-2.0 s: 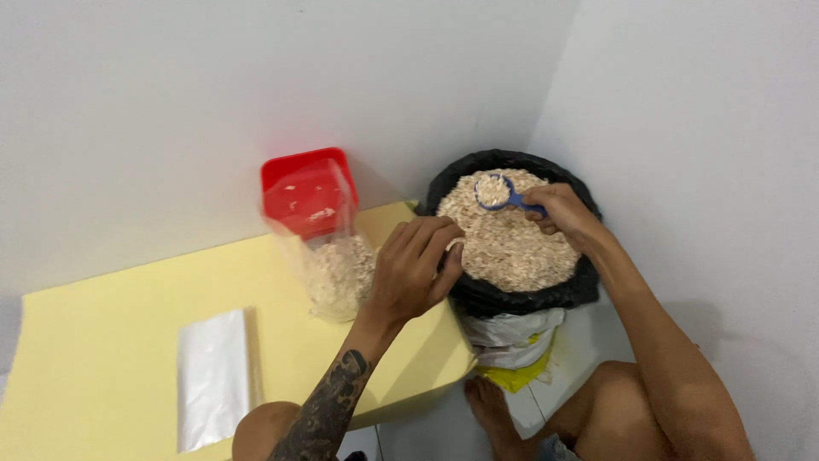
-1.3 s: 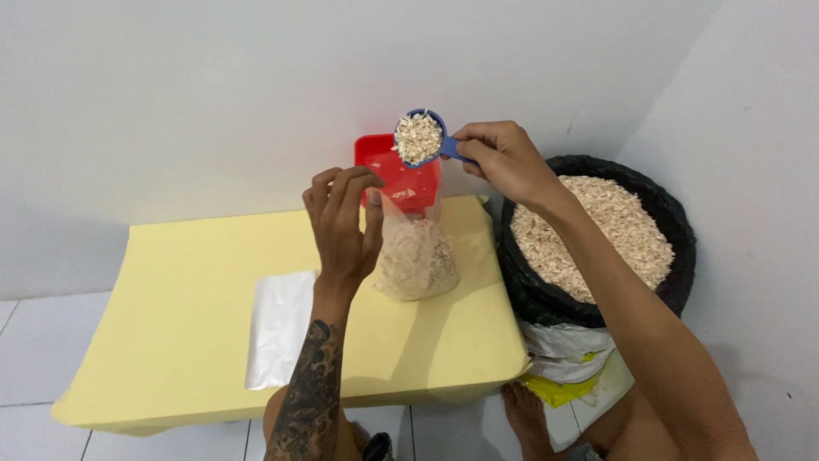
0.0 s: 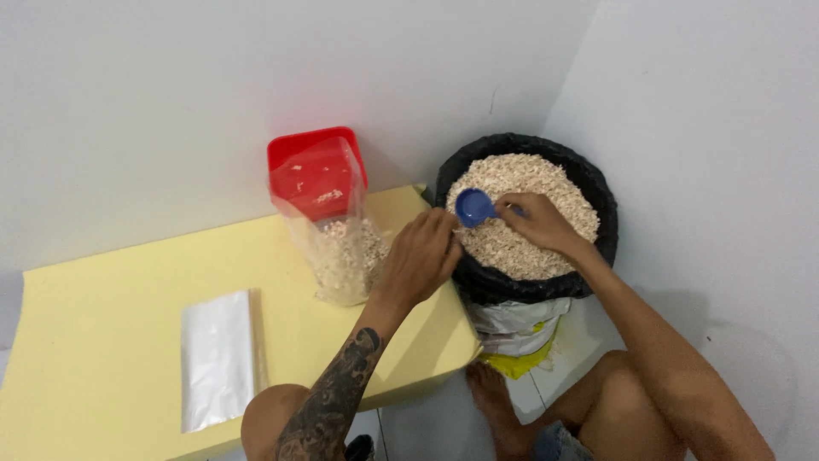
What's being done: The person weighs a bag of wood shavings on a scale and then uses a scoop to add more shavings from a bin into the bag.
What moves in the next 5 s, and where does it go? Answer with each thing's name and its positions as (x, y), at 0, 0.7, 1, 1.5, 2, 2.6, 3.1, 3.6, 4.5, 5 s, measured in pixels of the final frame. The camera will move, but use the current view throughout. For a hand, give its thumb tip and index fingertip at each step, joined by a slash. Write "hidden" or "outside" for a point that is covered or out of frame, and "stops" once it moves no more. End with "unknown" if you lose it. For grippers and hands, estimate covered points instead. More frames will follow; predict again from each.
blue plastic scoop: (482, 209) (525, 201) (546, 197) (543, 204) (538, 210) (533, 202) (521, 194) (421, 138) (334, 167) (446, 125)
left hand: (455, 239)/(456, 227) (443, 246)/(440, 228) (440, 246)/(439, 227) (440, 246)/(438, 227) (440, 246)/(440, 225) (439, 246)/(438, 226) (459, 237)/(465, 212) (313, 204)/(311, 177) (279, 195)/(284, 190) (323, 213)/(324, 190)
right hand: (503, 212)/(494, 217) (541, 209)/(535, 209) (562, 215)/(564, 211) (558, 217)/(562, 230) (549, 207)/(562, 221) (547, 201)/(548, 213) (544, 197)/(535, 206) (446, 139)/(432, 150) (363, 169)/(368, 165) (470, 137)/(464, 138)

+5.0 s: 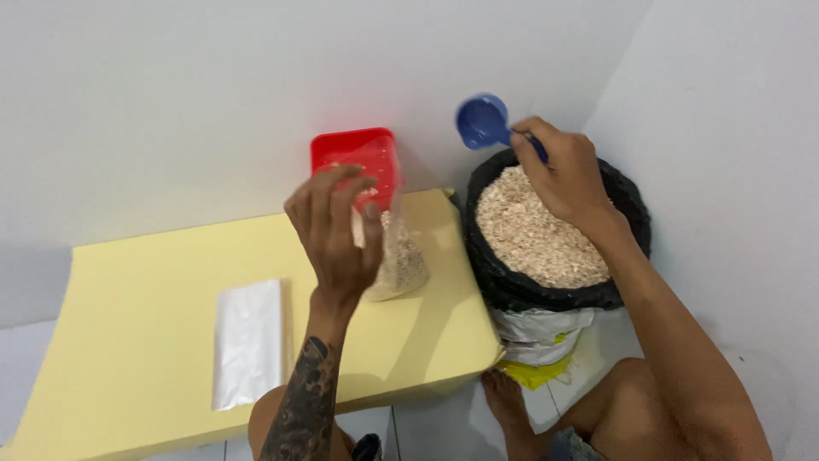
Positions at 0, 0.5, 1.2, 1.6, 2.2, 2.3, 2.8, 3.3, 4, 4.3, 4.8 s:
blue plastic scoop: (493, 127) (560, 217) (554, 205) (570, 213) (557, 223) (559, 226) (567, 220) (564, 221) (556, 213) (520, 175) (387, 142)
left hand: (375, 202)/(376, 181) (490, 251)/(486, 232) (484, 258)/(476, 236) (484, 256)/(476, 235) (484, 258)/(476, 236) (485, 258)/(477, 237) (484, 258)/(476, 237) (482, 260)/(474, 238) (497, 249)/(501, 224) (429, 223)/(435, 204) (346, 194)/(348, 181)
right hand: (516, 140)/(509, 140) (579, 222)/(576, 225) (574, 219)/(571, 215) (583, 227)/(581, 227) (568, 232)/(560, 231) (568, 241)/(562, 239) (582, 223)/(575, 229) (587, 224)/(579, 229) (581, 218)/(571, 226) (547, 181)/(531, 184) (419, 143)/(406, 156)

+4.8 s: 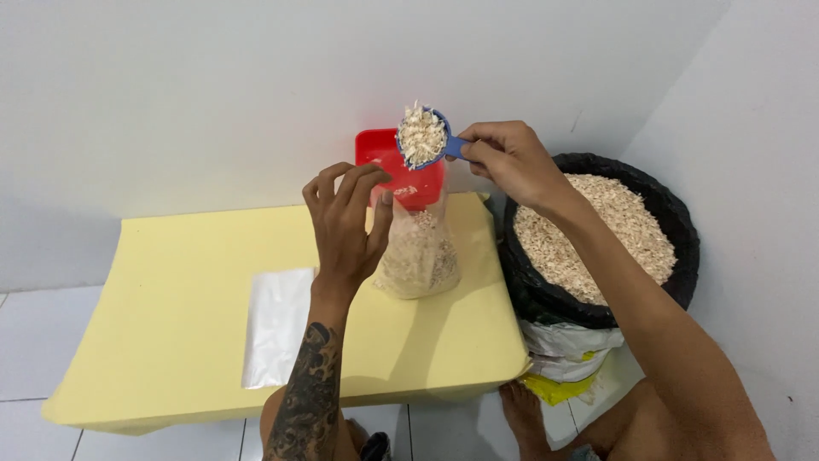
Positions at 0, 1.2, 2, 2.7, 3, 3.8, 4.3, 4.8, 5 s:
blue plastic scoop: (434, 141) (558, 168) (608, 217) (612, 212) (581, 239) (593, 226) (573, 203) (458, 141) (428, 148)
left hand: (392, 189)/(393, 177) (443, 223)/(450, 202) (510, 268)/(506, 243) (509, 269)/(503, 244) (508, 268)/(501, 244) (506, 269)/(501, 244) (529, 251)/(542, 230) (385, 192)/(390, 177) (378, 191)/(384, 178)
right hand: (466, 144)/(451, 156) (579, 185)/(575, 181) (624, 235)/(623, 228) (622, 235)/(624, 227) (591, 252)/(586, 251) (616, 233)/(602, 230) (597, 213)/(580, 211) (489, 145)/(469, 151) (460, 156)/(447, 161)

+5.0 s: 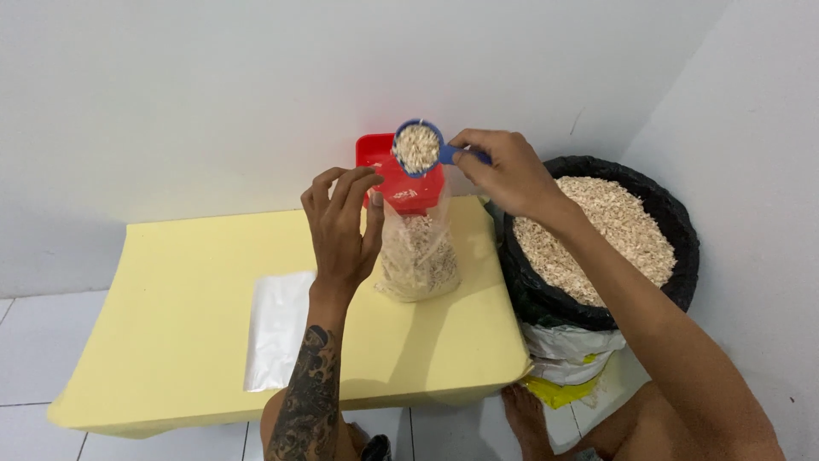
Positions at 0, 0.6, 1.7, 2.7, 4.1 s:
blue plastic scoop: (429, 150) (423, 153) (570, 246) (588, 250) (588, 250)
clear plastic bag of wood shavings: (416, 241) (416, 241) (416, 241) (416, 241) (416, 262)
left hand: (380, 192)/(386, 179) (379, 189)/(385, 175) (527, 287)/(512, 260) (427, 316)/(392, 316) (375, 269)/(380, 249)
right hand: (461, 158)/(448, 163) (459, 165)/(455, 158) (587, 252)/(582, 249) (470, 270)/(458, 231) (459, 260)/(461, 247)

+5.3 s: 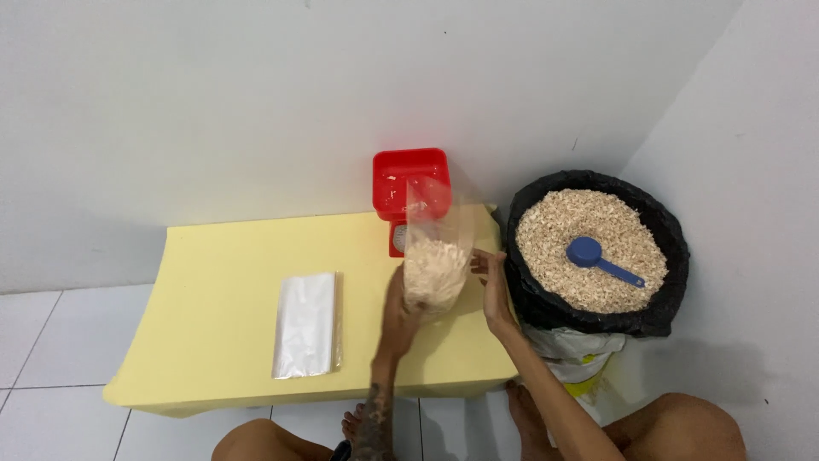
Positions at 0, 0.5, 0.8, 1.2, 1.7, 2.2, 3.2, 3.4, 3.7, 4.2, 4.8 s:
clear plastic bag of wood shavings: (435, 257) (427, 255) (437, 266) (434, 260) (439, 275) (440, 263) (450, 259) (443, 264) (445, 263) (437, 257) (453, 266)
left hand: (430, 299)/(407, 263) (408, 278)/(395, 254) (400, 294)/(396, 269) (398, 299)/(386, 278) (391, 284)/(411, 270) (396, 281)/(426, 291) (424, 283)/(416, 261) (400, 275)/(402, 256) (475, 313)/(405, 269) (458, 304)/(397, 242) (467, 238)/(426, 220)
right hand: (505, 251)/(474, 248) (481, 246)/(462, 241) (490, 255)/(455, 247) (494, 243)/(456, 238) (490, 247)/(476, 242) (483, 254)/(478, 251) (483, 261)/(467, 254) (507, 250)/(482, 241) (487, 240)/(461, 242) (451, 220)/(462, 207) (466, 217)/(464, 216)

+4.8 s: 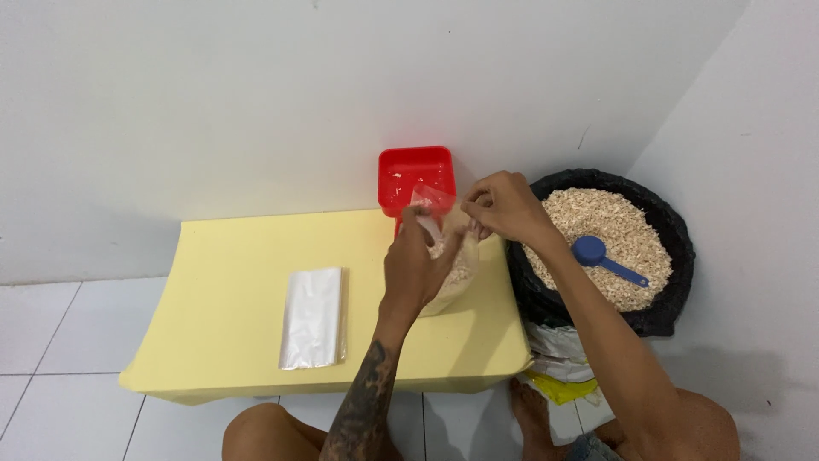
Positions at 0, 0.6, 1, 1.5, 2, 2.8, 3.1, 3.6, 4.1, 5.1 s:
clear plastic bag of wood shavings: (452, 260) (451, 263) (447, 254) (452, 256) (450, 246) (455, 253) (450, 254) (450, 251) (462, 248) (477, 256)
left hand: (466, 233)/(427, 216) (429, 248)/(421, 198) (401, 225)/(389, 195) (396, 225)/(400, 225) (405, 215)/(402, 206) (405, 216)/(403, 210) (402, 218)/(400, 211) (391, 205)/(391, 198) (410, 205)/(390, 193) (495, 219)/(442, 189)
right hand: (466, 212)/(465, 212) (489, 210)/(494, 209) (490, 208)/(505, 197) (499, 206)/(501, 206) (503, 200)/(506, 200) (500, 202)/(502, 204) (498, 209)/(502, 211) (499, 206)/(503, 203) stops

